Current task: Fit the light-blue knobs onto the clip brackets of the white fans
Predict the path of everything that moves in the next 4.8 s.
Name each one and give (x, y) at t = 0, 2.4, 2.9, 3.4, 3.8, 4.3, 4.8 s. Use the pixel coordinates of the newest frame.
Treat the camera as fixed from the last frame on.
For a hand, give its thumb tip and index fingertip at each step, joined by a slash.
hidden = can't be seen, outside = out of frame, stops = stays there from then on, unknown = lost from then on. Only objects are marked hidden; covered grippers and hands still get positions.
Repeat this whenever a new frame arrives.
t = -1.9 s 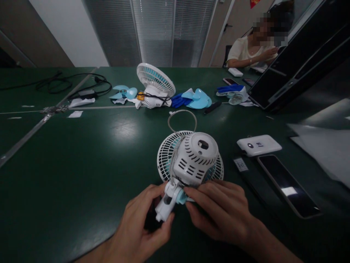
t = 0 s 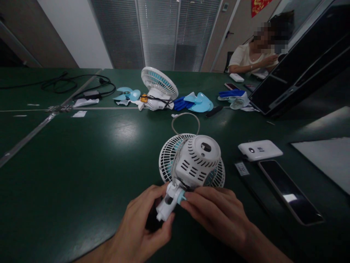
white fan with grey cord loop: (192, 160) hidden hidden (84, 114) (141, 136) (190, 157) (190, 156)
white clip bracket: (168, 205) hidden hidden (78, 144) (131, 173) (170, 194) (163, 199)
light-blue knob: (182, 197) hidden hidden (90, 143) (138, 180) (157, 247) (153, 248)
right hand: (190, 204)/(187, 200) (194, 199)/(187, 196) (195, 199)/(187, 194) (192, 198)/(185, 193) (187, 199)/(178, 195) (165, 245)/(174, 227) (160, 245)/(158, 241)

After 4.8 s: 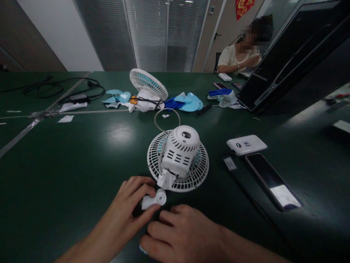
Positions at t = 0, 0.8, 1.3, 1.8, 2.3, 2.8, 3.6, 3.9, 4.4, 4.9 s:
white clip bracket: (154, 199) (157, 201) (161, 193) (161, 191) (162, 192) (165, 193) stops
light-blue knob: (143, 249) (182, 194) (178, 190) (176, 197) (172, 186) stops
left hand: (156, 204)/(156, 200) (170, 197)/(164, 184) (162, 197)/(162, 178) (161, 200)/(159, 181) (164, 202)/(161, 181) (168, 206)/(163, 180) stops
right hand: (151, 245)/(148, 241) (180, 202)/(185, 189) (180, 197)/(176, 184) (181, 197)/(174, 190) (183, 191)/(171, 184) (176, 191)/(171, 179) (181, 187)/(176, 179) (190, 194)/(176, 189) (189, 191)/(180, 179) (194, 199)/(175, 194)

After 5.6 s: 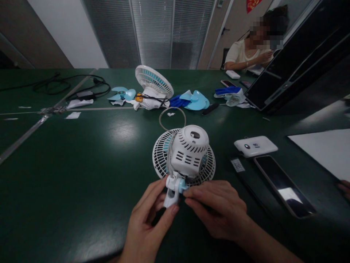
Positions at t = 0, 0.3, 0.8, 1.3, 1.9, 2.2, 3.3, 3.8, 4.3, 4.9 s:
right hand: (192, 200)/(189, 193) (198, 189)/(193, 178) (198, 188)/(193, 176) (197, 185)/(195, 170) (199, 186)/(197, 171) (200, 193)/(197, 179) (198, 196)/(198, 182) (196, 199)/(190, 188) (197, 185)/(195, 171) (193, 194)/(185, 181)

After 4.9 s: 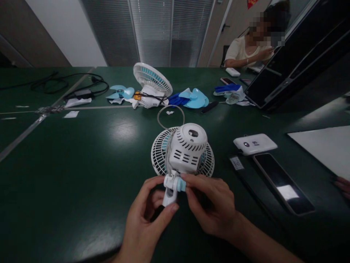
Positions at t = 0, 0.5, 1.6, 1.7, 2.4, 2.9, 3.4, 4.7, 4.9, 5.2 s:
right hand: (192, 192)/(183, 179) (191, 192)/(184, 182) (186, 190)/(186, 186) (186, 188)/(186, 187) (191, 190)/(183, 184) (189, 190)/(184, 183) (186, 191)/(185, 182) (186, 190)/(185, 184) (190, 193)/(183, 184) (191, 191)/(182, 184)

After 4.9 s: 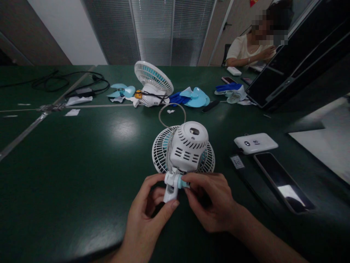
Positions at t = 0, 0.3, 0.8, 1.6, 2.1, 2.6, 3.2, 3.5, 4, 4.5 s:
right hand: (191, 191)/(184, 182) (192, 189)/(183, 182) (190, 188)/(184, 180) (188, 189)/(184, 179) (185, 190)/(185, 179) (185, 187)/(186, 183) (184, 187)/(185, 188) (189, 191)/(185, 182) (191, 189)/(182, 183) (190, 188)/(184, 181)

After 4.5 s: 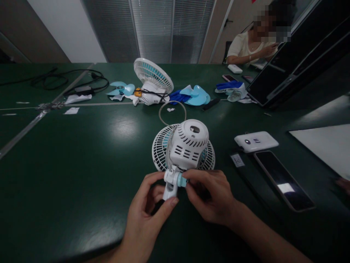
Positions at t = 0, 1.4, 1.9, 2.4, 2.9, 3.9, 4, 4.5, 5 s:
right hand: (190, 186)/(184, 179) (184, 184)/(185, 186) (184, 188)/(185, 178) (190, 187)/(181, 183) (188, 186)/(182, 181) (183, 188)/(183, 179) (182, 188)/(184, 180) (185, 184)/(187, 189) (186, 193)/(185, 191)

